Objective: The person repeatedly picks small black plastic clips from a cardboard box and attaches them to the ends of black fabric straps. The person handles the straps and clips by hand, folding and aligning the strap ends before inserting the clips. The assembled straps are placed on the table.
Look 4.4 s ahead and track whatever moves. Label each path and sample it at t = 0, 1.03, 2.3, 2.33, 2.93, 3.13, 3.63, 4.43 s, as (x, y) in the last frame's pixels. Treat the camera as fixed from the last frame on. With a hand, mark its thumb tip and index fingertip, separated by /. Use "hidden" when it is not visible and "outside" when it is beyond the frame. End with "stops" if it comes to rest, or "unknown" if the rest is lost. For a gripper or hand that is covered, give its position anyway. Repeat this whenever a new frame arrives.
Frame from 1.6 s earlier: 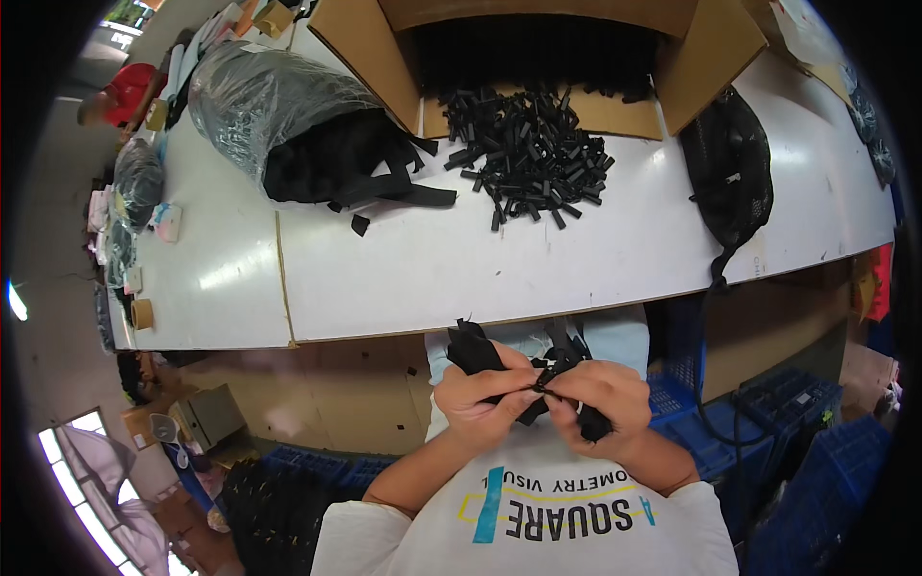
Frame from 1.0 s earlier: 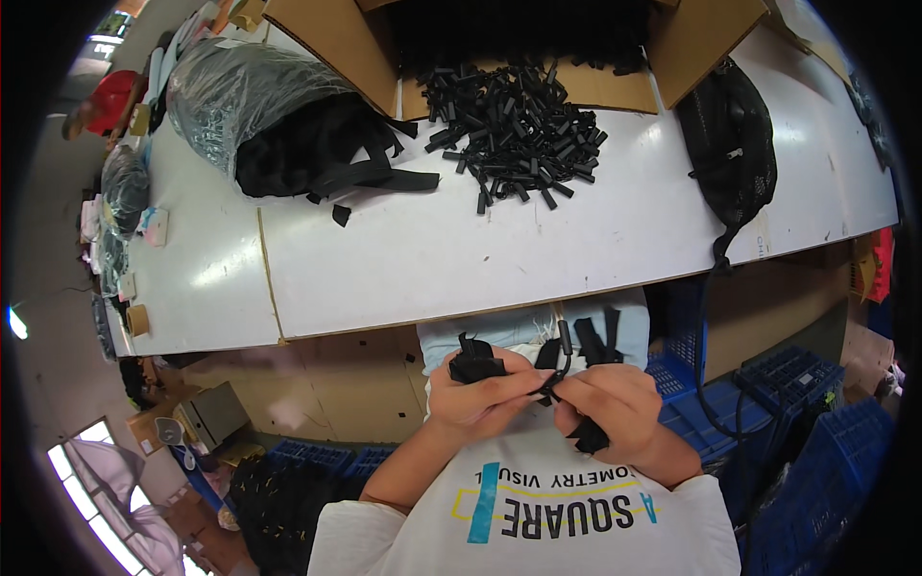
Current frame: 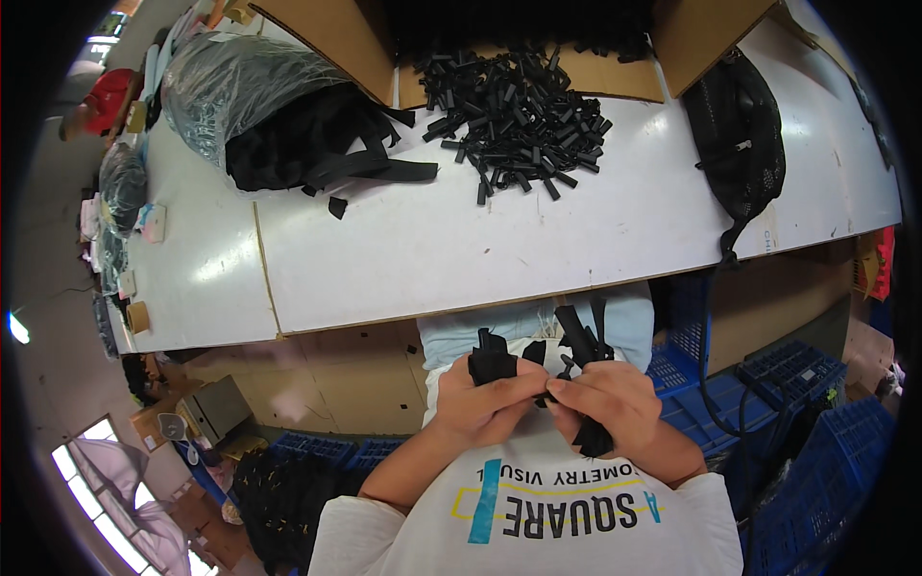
bunch of black fabric straps: (491, 361) (504, 353) (515, 350) (514, 349) (527, 341) (537, 343) (529, 356) (524, 356)
bunch of black straps with clips: (591, 380) (596, 382) (600, 395) (604, 394) (653, 384) (614, 368) (592, 353) (599, 399)
left hand: (533, 389)/(547, 381) (530, 383)/(548, 378) (549, 397)/(548, 381) (550, 397)/(548, 379) (560, 396)/(570, 379) (561, 400)/(569, 381) (555, 414)/(557, 400) (569, 437)/(548, 391)
right hand: (546, 402)/(558, 381) (549, 396)/(559, 382) (556, 393)/(568, 383) (557, 391)/(569, 382) (601, 396)/(618, 385) (596, 382)/(601, 377) (553, 344)/(555, 326) (562, 408)/(576, 400)

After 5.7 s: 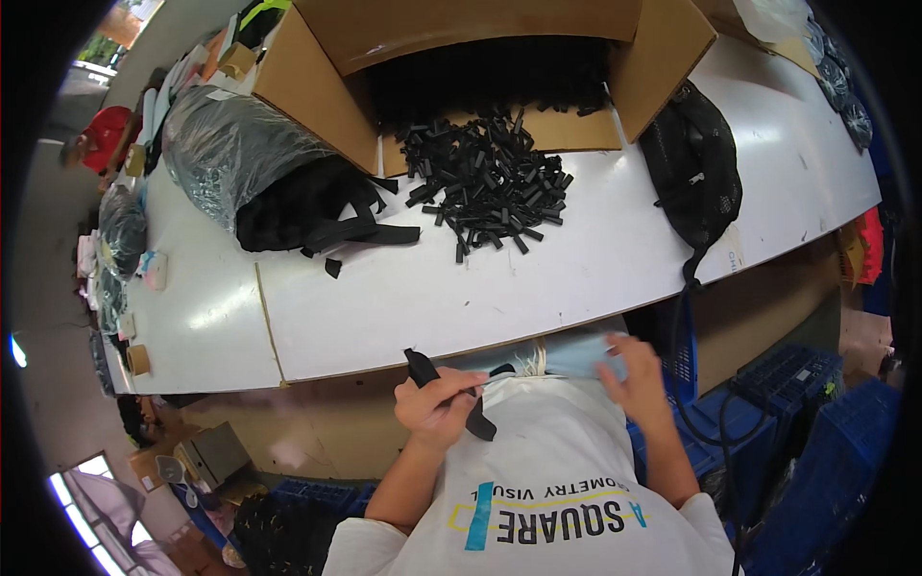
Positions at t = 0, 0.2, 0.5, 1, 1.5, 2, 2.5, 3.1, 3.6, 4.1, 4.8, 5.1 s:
bunch of black fabric straps: (444, 390) (422, 392) (413, 388) (445, 334) (477, 377) (485, 385) (484, 382) (463, 383) (436, 403) (438, 413) (443, 421) (461, 402)
small black plastic clip: hidden hidden hidden (560, 368) (580, 383) (579, 391) (538, 374) (557, 409) hidden hidden hidden hidden
black fabric strap: hidden hidden hidden hidden hidden hidden hidden hidden (499, 420) (508, 432) (512, 435) (513, 427)
left hand: (467, 380)/(474, 375) (442, 378)/(446, 363) (435, 370)/(434, 357) (483, 338)/(486, 320) (510, 380)/(524, 365) (510, 382)/(529, 367) (511, 382)/(527, 370) (503, 390)/(513, 379) (484, 402)/(493, 400) (497, 419)/(503, 415) (499, 425)/(509, 418) (507, 419)/(518, 407)
right hand: (604, 366)/(614, 338) (521, 289)/(528, 252) (491, 204)/(503, 194) (549, 344)/(563, 333) (544, 384)/(546, 372) (546, 385)/(546, 374) (547, 385)/(538, 382) (534, 404)/(526, 392) (514, 413)/(502, 400) (523, 428)/(516, 419) (516, 438)/(519, 425) (513, 431)/(521, 421)

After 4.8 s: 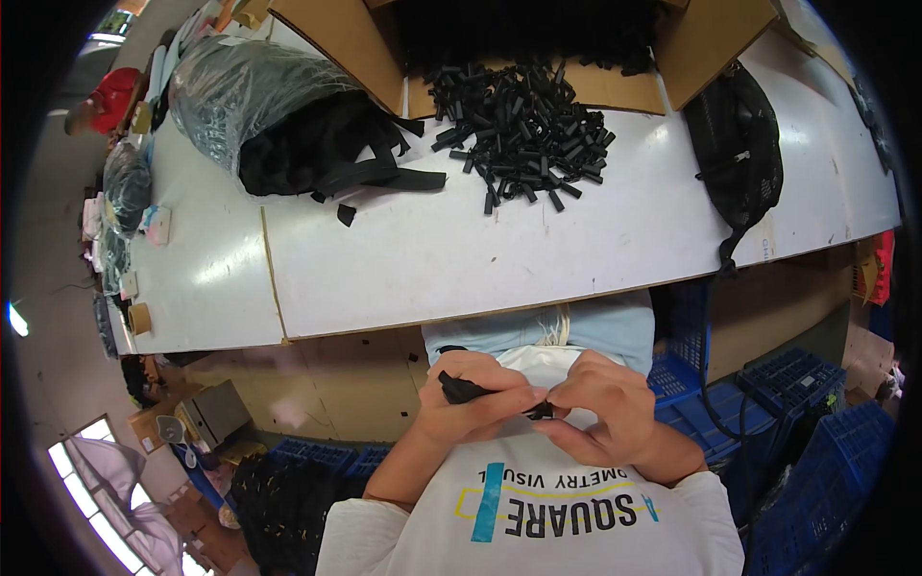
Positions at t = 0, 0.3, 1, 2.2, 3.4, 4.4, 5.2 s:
bunch of black fabric straps: (464, 390) (486, 369) (493, 357) (510, 343) (525, 348) (511, 381) (484, 356)
black fabric strap: (540, 410) (542, 401) (540, 396) (536, 386) (573, 345) (567, 389) (581, 251)
left hand: (525, 398)/(541, 391) (533, 391)/(551, 379) (527, 387)/(551, 375) (534, 390)/(541, 376) (557, 401)/(553, 379) (570, 415)/(538, 395) (500, 348)/(501, 340)
right hand: (544, 414)/(552, 400) (541, 405)/(554, 395) (544, 399)/(557, 393) (544, 392)/(555, 378) (544, 344)/(548, 334) (548, 375)/(557, 388) (522, 226)/(529, 201)

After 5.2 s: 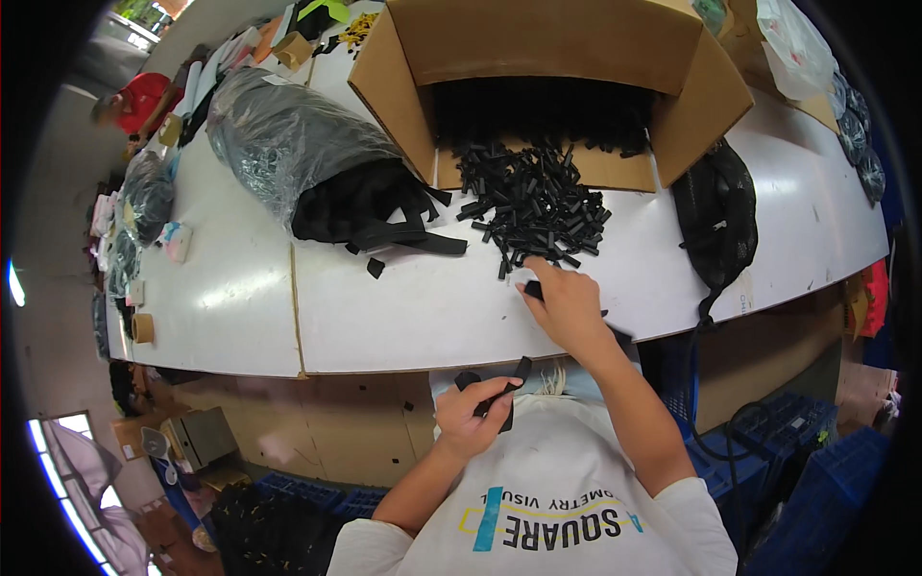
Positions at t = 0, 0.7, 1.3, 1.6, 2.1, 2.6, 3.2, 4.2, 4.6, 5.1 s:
bunch of black fabric straps: (493, 397) (465, 388) (490, 361) (497, 378) (497, 379) (498, 378) (487, 376) (497, 373) (489, 396) (496, 398)
black fabric strap: (576, 312) (569, 297) (601, 342) (600, 386) (596, 390) (587, 396) (576, 408) (591, 406) (590, 445) (586, 442)
small black plastic clip: hidden hidden (548, 305) (558, 340) (546, 359) (544, 359) (555, 339) (589, 347) (591, 378) (590, 372)
left hand: (506, 391)/(508, 385) (496, 391)/(481, 399) (522, 364)/(525, 351) (533, 381)/(539, 369) (528, 391)/(536, 381) (521, 392)/(528, 384) (525, 380)/(526, 367) (544, 379)/(544, 368) (548, 405)/(550, 394) (547, 404)/(552, 389)
right hand: (527, 290)/(535, 268) (524, 280)/(524, 268) (557, 336)/(563, 328) (554, 383)/(556, 372) (556, 389)/(552, 377) (552, 391)/(547, 380) (552, 391)/(535, 373) (563, 391)/(563, 381) (570, 417)/(564, 408) (573, 412)/(567, 403)

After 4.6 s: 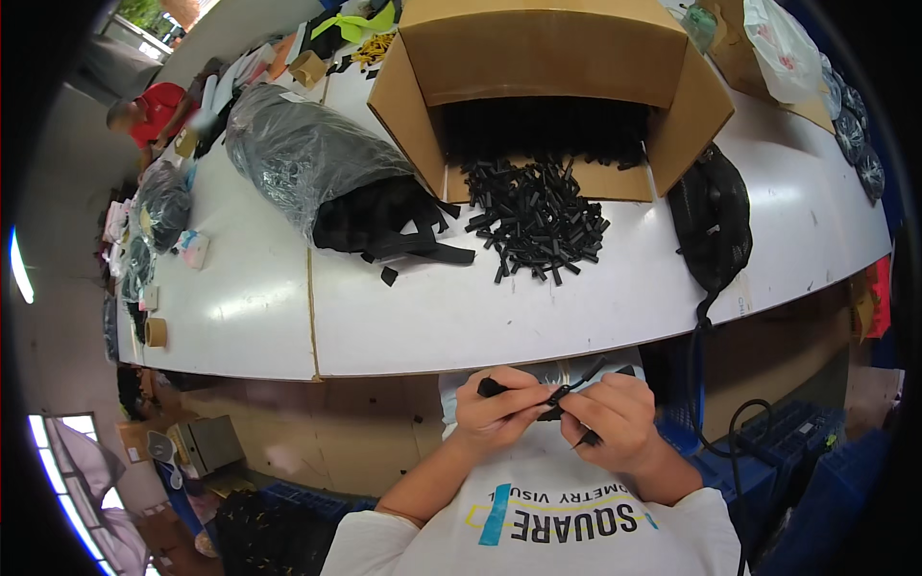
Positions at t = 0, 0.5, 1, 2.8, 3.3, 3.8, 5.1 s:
bunch of black fabric straps: (496, 389) (502, 392) (501, 396) (522, 399) (527, 392) (531, 379) (539, 414)
black fabric strap: (591, 435) (587, 433) (593, 437) (601, 424) (599, 412) (616, 405) (585, 394)
left hand: (550, 399)/(552, 386) (551, 399)/(554, 383) (549, 402)/(552, 390) (544, 414)/(556, 408) (550, 417)/(553, 405) (558, 413)/(560, 393) (554, 435)/(564, 420)
right hand: (571, 409)/(565, 398) (574, 406)/(568, 394) (569, 411)/(567, 401) (560, 420)/(566, 406) (561, 413)/(570, 403) (570, 408)/(580, 400) (556, 392)/(559, 388)

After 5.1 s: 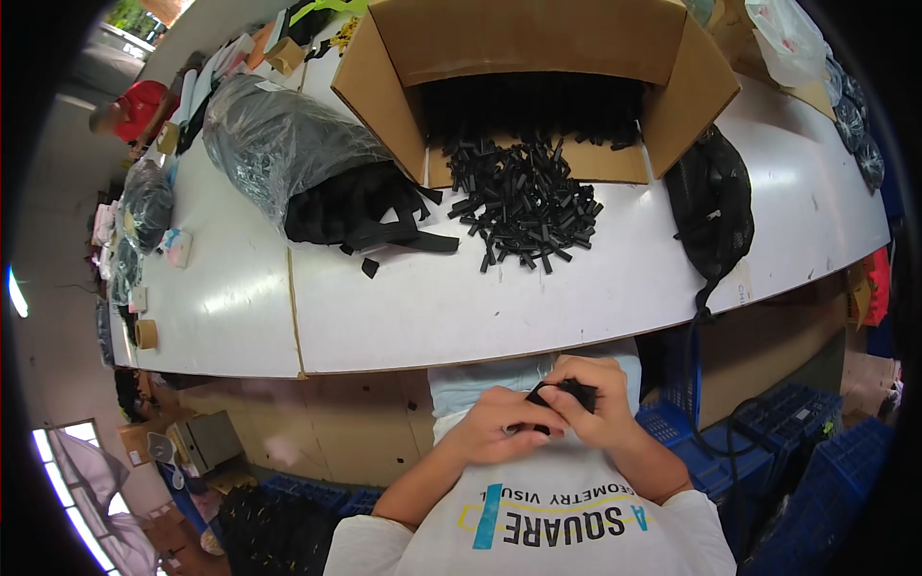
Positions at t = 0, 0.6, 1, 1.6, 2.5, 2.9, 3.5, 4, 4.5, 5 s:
bunch of black fabric straps: (527, 415) (514, 405) (512, 403) (510, 400) (494, 386) (495, 376) (502, 387) (544, 404) stops
black fabric strap: (576, 395) (560, 416) (562, 411) (576, 361) (607, 287) (606, 318) (592, 378) (595, 394) (592, 395) (586, 395)
small black plastic clip: hidden hidden hidden hidden hidden (604, 265) (581, 356) (562, 402) (552, 383) (554, 402)
left hand: (544, 436)/(554, 421) (549, 416)/(525, 407) (556, 403)/(532, 412) (528, 389)/(529, 382) (506, 383)/(504, 373) (505, 370)/(501, 366) (520, 377)/(523, 369) (540, 401)/(554, 387) (537, 408)/(547, 396) (534, 412)/(543, 401)
right hand: (545, 393)/(548, 388) (545, 403)/(550, 403) (544, 383)/(551, 404) (553, 331)/(558, 324) (586, 238)/(589, 235) (608, 279)/(591, 264) (588, 363)/(581, 349) (571, 397)/(568, 394) (561, 406)/(563, 401) (556, 407)/(558, 400)

